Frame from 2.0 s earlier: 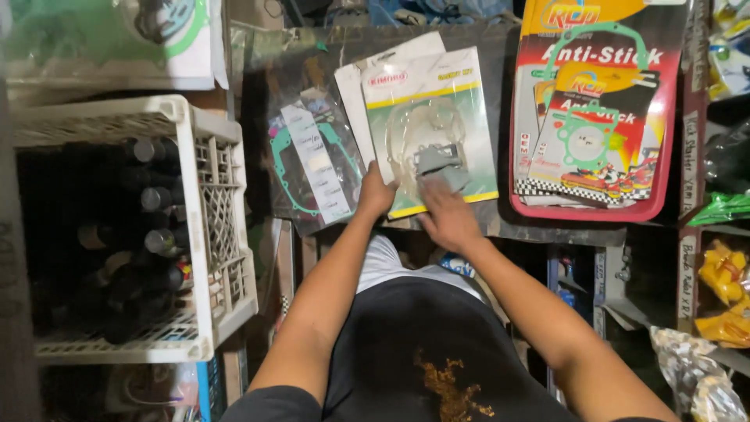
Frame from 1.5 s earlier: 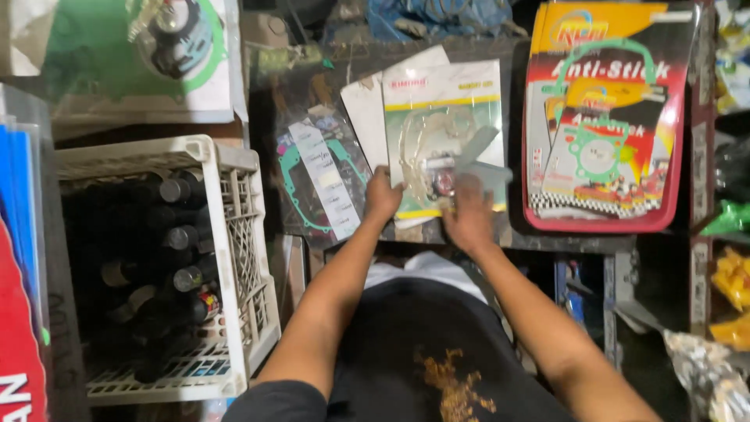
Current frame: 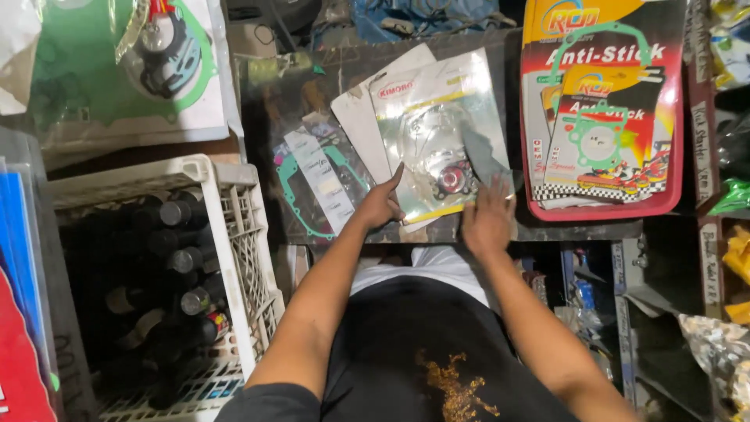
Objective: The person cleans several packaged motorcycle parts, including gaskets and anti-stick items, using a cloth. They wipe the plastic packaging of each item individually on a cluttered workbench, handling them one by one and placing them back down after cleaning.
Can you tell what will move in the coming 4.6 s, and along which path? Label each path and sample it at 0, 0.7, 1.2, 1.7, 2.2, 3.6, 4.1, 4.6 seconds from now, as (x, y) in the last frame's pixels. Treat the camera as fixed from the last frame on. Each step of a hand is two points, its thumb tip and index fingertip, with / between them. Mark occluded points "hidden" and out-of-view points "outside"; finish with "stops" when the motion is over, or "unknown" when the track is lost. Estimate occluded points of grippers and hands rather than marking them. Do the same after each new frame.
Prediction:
grey cloth: (484, 162) (427, 189) (441, 174) (428, 155) (464, 133) (431, 103) (438, 61) (408, 101)
left hand: (402, 220)/(402, 167) (408, 224)/(399, 178) (407, 222)/(403, 171) (429, 230)/(436, 190) (430, 212)/(444, 184) (456, 196)/(441, 190) (435, 188)/(434, 184) (428, 192)/(428, 193)
right hand: (468, 205)/(481, 185) (438, 220)/(442, 214) (450, 208)/(456, 187) (443, 203)/(442, 174) (446, 156)/(457, 136) (410, 149)/(413, 120) (411, 80)/(427, 62) (393, 155)/(383, 115)

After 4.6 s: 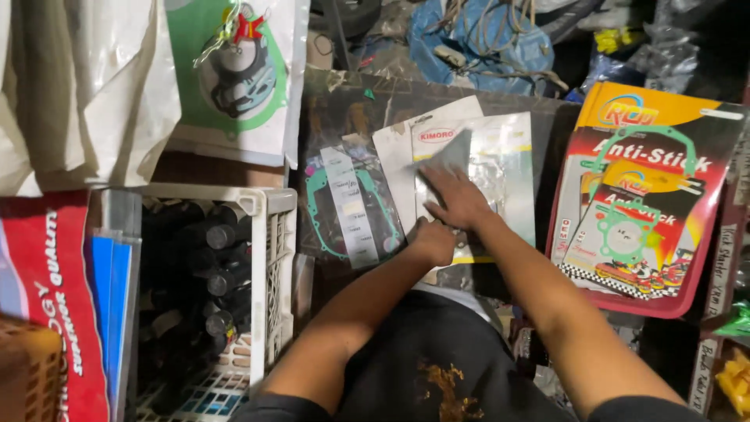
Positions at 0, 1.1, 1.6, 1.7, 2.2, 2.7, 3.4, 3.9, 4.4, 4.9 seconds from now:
grey cloth: (450, 157) (515, 206) (499, 217) (496, 222) (461, 236) (527, 220) (615, 227) (737, 276) (689, 269) (466, 219)
Kimoro gasket kit pack: (473, 188) (462, 184) (456, 189) (457, 182) (462, 176) (463, 172) (499, 142) (605, 182) (617, 190) (626, 185)
Anti-Stick gasket pack with white back: (396, 164) (396, 164) (396, 164) (396, 164) (396, 164) (396, 164) (396, 164) (396, 164) (435, 181) (428, 175)
left hand: (447, 247)/(446, 245) (443, 249)/(457, 237) (410, 222)/(418, 217) (401, 218)/(400, 209) (426, 231)/(425, 223) (425, 215)/(423, 209) (442, 185)/(441, 179) (572, 228)/(565, 217) (540, 215)/(545, 208) (402, 209)/(384, 202)
right hand: (423, 205)/(422, 163) (469, 229)/(491, 205) (491, 232)/(496, 212) (462, 242)/(463, 231) (475, 265)/(460, 251) (496, 238)/(502, 220) (594, 218)/(602, 207) (723, 262)/(735, 255) (744, 246)/(741, 233) (494, 218)/(498, 192)

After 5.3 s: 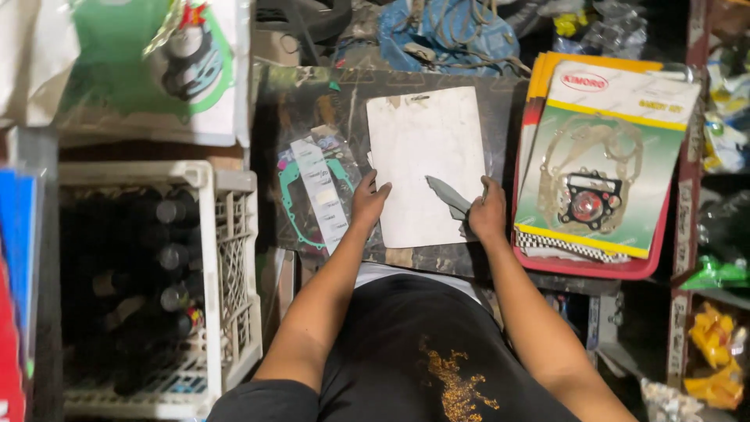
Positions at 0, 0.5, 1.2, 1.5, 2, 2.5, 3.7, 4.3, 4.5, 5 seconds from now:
grey cloth: (450, 197) (454, 151) (480, 200) (477, 191) (476, 163) (449, 127) (466, 136) (483, 155) (456, 175) (442, 182)
left hand: (391, 184)/(374, 172) (390, 181)/(377, 161) (404, 219)/(411, 186) (409, 212)/(406, 187) (414, 204)/(417, 172) (418, 206)/(410, 188) (420, 214)/(411, 173) (422, 213)/(377, 172) (406, 203)/(374, 183) (392, 206)/(387, 193)
right hand: (479, 199)/(483, 176) (476, 174)/(475, 154) (453, 188)/(467, 173) (447, 193)/(460, 174) (450, 197)/(464, 178) (404, 138)/(422, 119) (416, 136)/(439, 120) (449, 181)/(466, 157) (431, 197)/(436, 171) (409, 203)/(416, 180)

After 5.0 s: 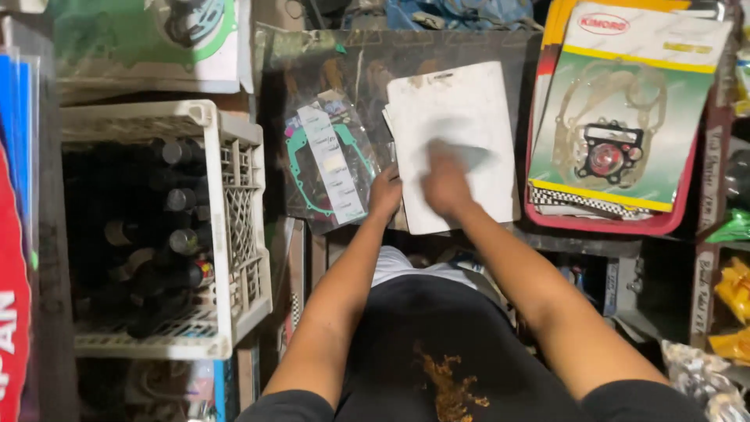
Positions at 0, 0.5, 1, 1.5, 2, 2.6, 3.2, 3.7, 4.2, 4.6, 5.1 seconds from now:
grey cloth: (457, 151) (461, 171) (490, 173) (465, 176) (456, 178) (439, 190) (469, 114) (456, 116) (451, 128) (438, 148) (454, 135)
Anti-Stick gasket pack with white back: (452, 148) (437, 149) (434, 145) (434, 138) (441, 144) (412, 146) (402, 139) (405, 141) (404, 140) (406, 146) (423, 157)
left hand: (406, 178)/(400, 166) (402, 173)/(392, 170) (401, 176)/(392, 172) (395, 172)/(386, 164) (410, 191)/(383, 155) (427, 199)/(425, 175) (411, 182)/(419, 144) (403, 182)/(420, 148) (402, 178)/(419, 144) (403, 181)/(417, 154) (372, 145)/(355, 143)
right hand: (423, 174)/(431, 151) (441, 188)/(451, 165) (465, 196)/(484, 176) (454, 207)/(454, 186) (463, 210)/(456, 188) (452, 233)/(438, 209) (457, 154)/(451, 134) (440, 147)/(446, 126) (433, 168)/(438, 145) (427, 189)/(425, 165) (443, 173)/(441, 150)

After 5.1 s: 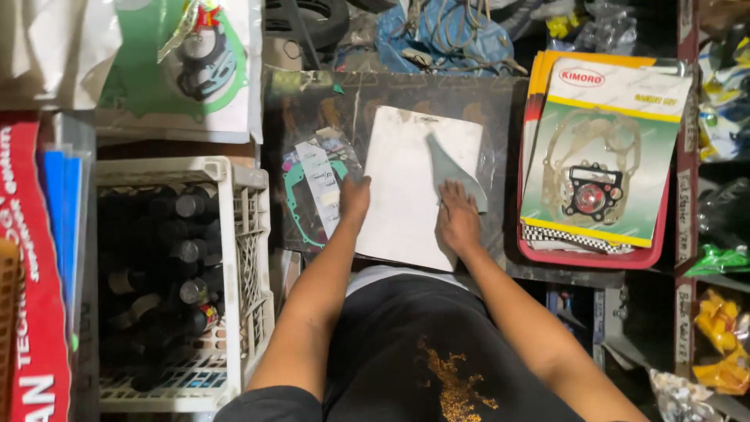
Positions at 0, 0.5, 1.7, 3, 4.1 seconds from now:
grey cloth: (452, 171) (475, 144) (429, 179) (490, 174) (461, 143)
Anti-Stick gasket pack with white back: (420, 188) (458, 183) (465, 174) (435, 147) (432, 130)
left hand: (370, 177)/(353, 173) (411, 214)/(416, 184) (401, 209)/(403, 211) (412, 214)/(402, 208) (428, 177)/(433, 166)
right hand: (442, 208)/(439, 185) (456, 172)/(454, 146) (426, 216)/(413, 194) (458, 201)/(469, 184) (493, 186)/(491, 169)

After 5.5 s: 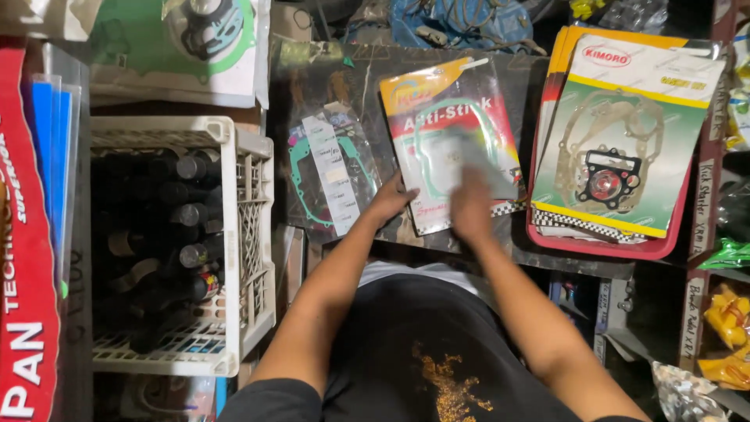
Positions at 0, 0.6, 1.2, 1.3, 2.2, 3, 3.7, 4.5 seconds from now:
grey cloth: (472, 158) (500, 159) (482, 172) (425, 189) (423, 192) (498, 134) (467, 105) (427, 69)
Anti-Stick gasket pack with white back: (451, 145) (458, 136) (438, 121) (438, 125) (450, 136) (471, 150) (477, 141) (464, 145)
left hand: (419, 192)/(407, 170) (409, 192)/(406, 192) (411, 199)/(406, 185) (405, 199)/(403, 186) (403, 211)/(400, 202) (405, 208)/(411, 194) (447, 198)/(445, 167) (450, 198)/(443, 165)
right hand: (458, 189)/(463, 168) (479, 194)/(487, 174) (452, 198)/(460, 180) (408, 232)/(410, 205) (406, 232)/(407, 206) (471, 171)/(484, 146) (451, 147)/(451, 129) (430, 106)/(426, 99)

